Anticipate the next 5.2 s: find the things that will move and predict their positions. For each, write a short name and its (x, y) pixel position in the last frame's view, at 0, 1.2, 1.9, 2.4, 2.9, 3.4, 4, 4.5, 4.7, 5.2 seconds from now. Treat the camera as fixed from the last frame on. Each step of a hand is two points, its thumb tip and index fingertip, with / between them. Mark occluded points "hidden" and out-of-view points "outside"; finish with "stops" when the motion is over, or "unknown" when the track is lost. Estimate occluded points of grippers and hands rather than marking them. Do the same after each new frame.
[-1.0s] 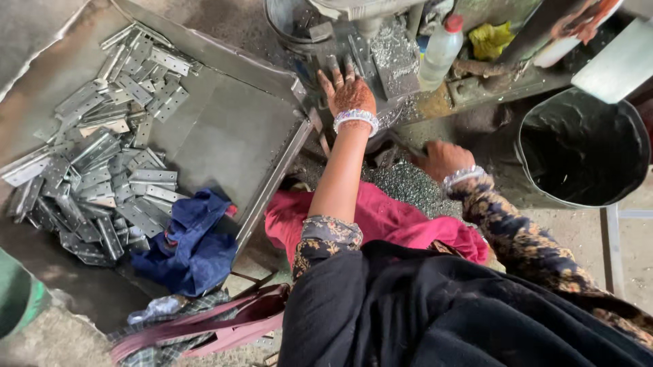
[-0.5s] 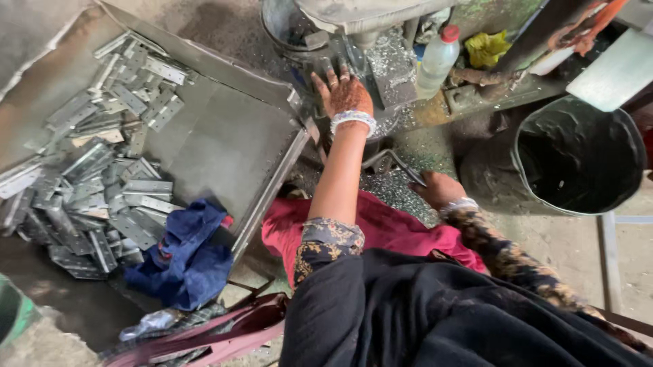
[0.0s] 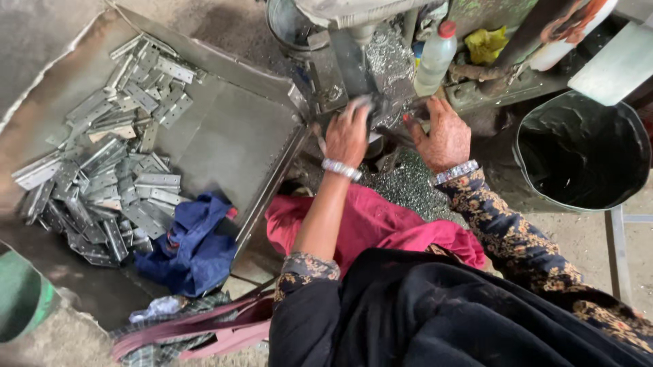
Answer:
bent metal lever handle: (410, 110) (407, 160) (406, 149) (408, 163) (406, 157) (415, 160) (399, 128) stops
steel hinge: (363, 105) (352, 70) (348, 61) (347, 61) (345, 54) (346, 60) (347, 54) stops
bunch of steel hinges: hidden hidden hidden hidden hidden hidden (134, 204) (248, 126) (266, 122) (266, 122)
steel hinge: hidden hidden hidden hidden hidden hidden hidden (196, 143) (196, 143) (211, 121)
left hand: (365, 116)/(370, 103) (371, 93)/(362, 88) (359, 93)/(355, 85) (361, 96)/(356, 85) (363, 85)/(358, 81) (352, 76)/(349, 80) (163, 194)/(147, 204) (243, 136)/(234, 131) (198, 175)/(173, 178) (235, 128)/(207, 126)
right hand: (406, 118)/(425, 103) (409, 173)/(432, 172) (410, 169)/(428, 166) (407, 174)/(425, 173) (412, 174)/(428, 171) (415, 176)/(428, 171) (428, 132)/(435, 130) (425, 134)/(437, 135) (428, 137)/(438, 135) (427, 141)/(438, 133)

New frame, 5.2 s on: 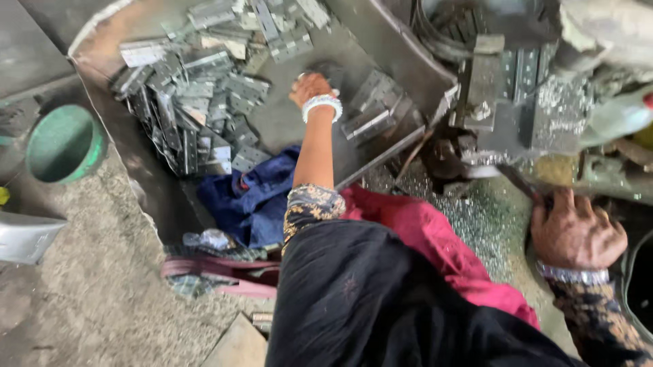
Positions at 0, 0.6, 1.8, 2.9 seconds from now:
bent metal lever handle: (519, 182) (516, 181) (510, 190) (497, 214)
steel hinge: (322, 77) (322, 155) (335, 156) (335, 156)
steel hinge: hidden hidden (498, 125) (496, 97)
left hand: (336, 93)/(310, 78) (361, 131)/(354, 118) (497, 145)/(491, 135) (498, 131)/(495, 115)
right hand: (545, 207)/(563, 205) (530, 199)/(550, 200) (500, 216)/(533, 194) (494, 227)/(508, 231)

